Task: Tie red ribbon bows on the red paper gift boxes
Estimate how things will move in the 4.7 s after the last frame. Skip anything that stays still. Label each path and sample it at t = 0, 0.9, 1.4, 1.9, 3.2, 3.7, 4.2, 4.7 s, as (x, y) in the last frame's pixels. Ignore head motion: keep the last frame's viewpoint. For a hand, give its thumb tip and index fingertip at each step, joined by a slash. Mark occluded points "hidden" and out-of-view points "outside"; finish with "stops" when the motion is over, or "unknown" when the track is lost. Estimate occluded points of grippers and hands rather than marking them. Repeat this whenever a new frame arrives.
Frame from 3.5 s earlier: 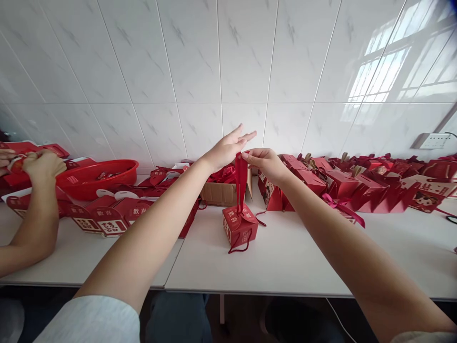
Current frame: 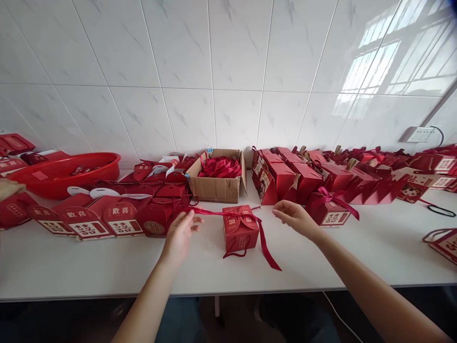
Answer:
red satin ribbon: (246, 218) (249, 212) (245, 209) (244, 207) (241, 212) (241, 212) (237, 208) (236, 208)
left hand: (194, 211)/(192, 217) (241, 211)/(241, 204) (241, 205)/(245, 206) (240, 202)/(242, 207) (227, 215)/(220, 215) (226, 214)/(218, 221) (224, 209)/(226, 212) (232, 201)/(229, 211)
right hand: (273, 211)/(275, 214) (251, 207)/(247, 198) (251, 201)/(248, 198) (245, 209)/(241, 209) (242, 211)/(241, 217) (243, 212)/(244, 219) (241, 211)/(239, 217) (242, 211)/(238, 215)

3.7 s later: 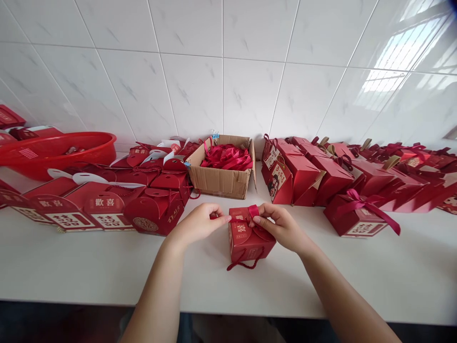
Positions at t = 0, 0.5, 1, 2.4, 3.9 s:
red satin ribbon: (251, 215) (247, 211) (246, 212) (262, 205) (247, 213)
left hand: (232, 217)/(222, 223) (231, 211)/(233, 214) (242, 204)/(238, 216) (285, 190)/(281, 189) (247, 215)/(247, 211)
right hand: (254, 216)/(254, 224) (252, 214)/(249, 222) (253, 215)/(247, 218) (255, 217)/(256, 230) (250, 220)/(246, 213)

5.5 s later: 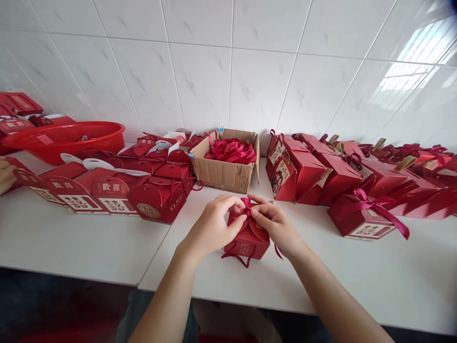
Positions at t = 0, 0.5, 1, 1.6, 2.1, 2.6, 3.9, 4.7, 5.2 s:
red paper gift box: (246, 236) (244, 238) (248, 241) (245, 245) (240, 244) stops
red satin ribbon: (246, 208) (252, 217) (248, 228) (248, 224) (244, 230) stops
left hand: (241, 214)/(244, 213) (244, 215)/(250, 215) (242, 216)/(250, 218) (241, 215)/(249, 210) (239, 214)/(246, 213) (240, 219)/(243, 219) (250, 210)/(247, 220) (236, 216)/(236, 216) (235, 214)/(237, 224)
right hand: (250, 209)/(252, 225) (256, 206)/(254, 212) (272, 221)/(272, 212) (259, 219)/(247, 212) (261, 219)/(239, 227) stops

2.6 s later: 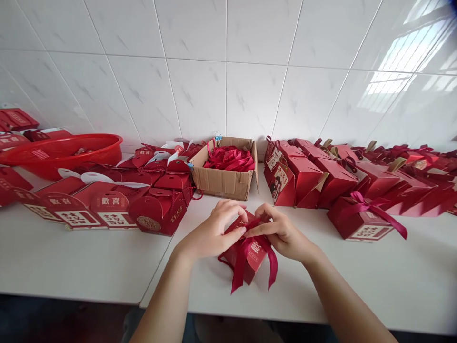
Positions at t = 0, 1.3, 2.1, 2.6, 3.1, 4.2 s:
left hand: (243, 228)/(246, 227) (253, 218)/(250, 228) (238, 225)/(239, 225) (238, 222)/(240, 233) (244, 218)/(249, 218) (250, 215)/(247, 218)
right hand: (264, 227)/(243, 237) (261, 229)/(243, 238) (262, 227)/(244, 240) (262, 226)/(244, 239) (262, 227)/(244, 239) (273, 241)/(266, 222)

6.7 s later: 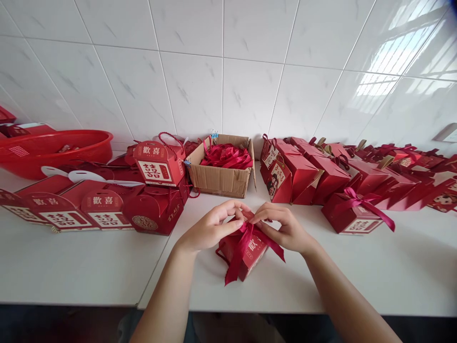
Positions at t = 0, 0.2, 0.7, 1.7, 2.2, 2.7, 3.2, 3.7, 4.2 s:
left hand: (245, 221)/(251, 214) (248, 221)/(253, 214) (248, 216)/(251, 216) (252, 216)/(253, 218) (253, 220)/(252, 226) (254, 225)/(249, 228) (258, 224)/(249, 230) (256, 232)/(246, 234) (247, 211)/(251, 215)
right hand: (259, 223)/(250, 226) (260, 223)/(250, 226) (260, 223)/(250, 227) (264, 222)/(251, 232) (261, 223)/(256, 219) (265, 217)/(261, 217) (265, 216)/(261, 216) (268, 217)/(263, 214) (270, 211)/(265, 207)

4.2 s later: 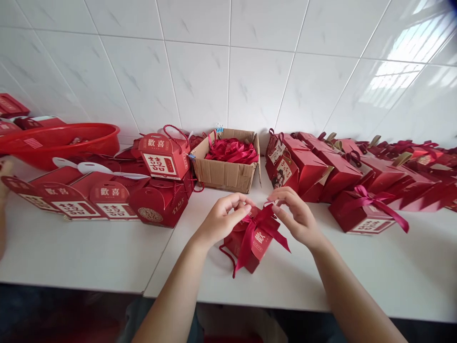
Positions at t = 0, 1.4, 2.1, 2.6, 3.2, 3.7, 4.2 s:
left hand: (251, 206)/(255, 210) (258, 209)/(253, 216) (259, 218)/(251, 226) (257, 221)/(248, 229) (257, 221)/(248, 229) (259, 214)/(253, 223) (252, 211)/(249, 215)
right hand: (275, 206)/(270, 203) (264, 197)/(266, 214) (262, 203)/(268, 212) (262, 202)/(268, 211) (262, 199)/(268, 210) (270, 192)/(266, 204) (271, 200)/(272, 204)

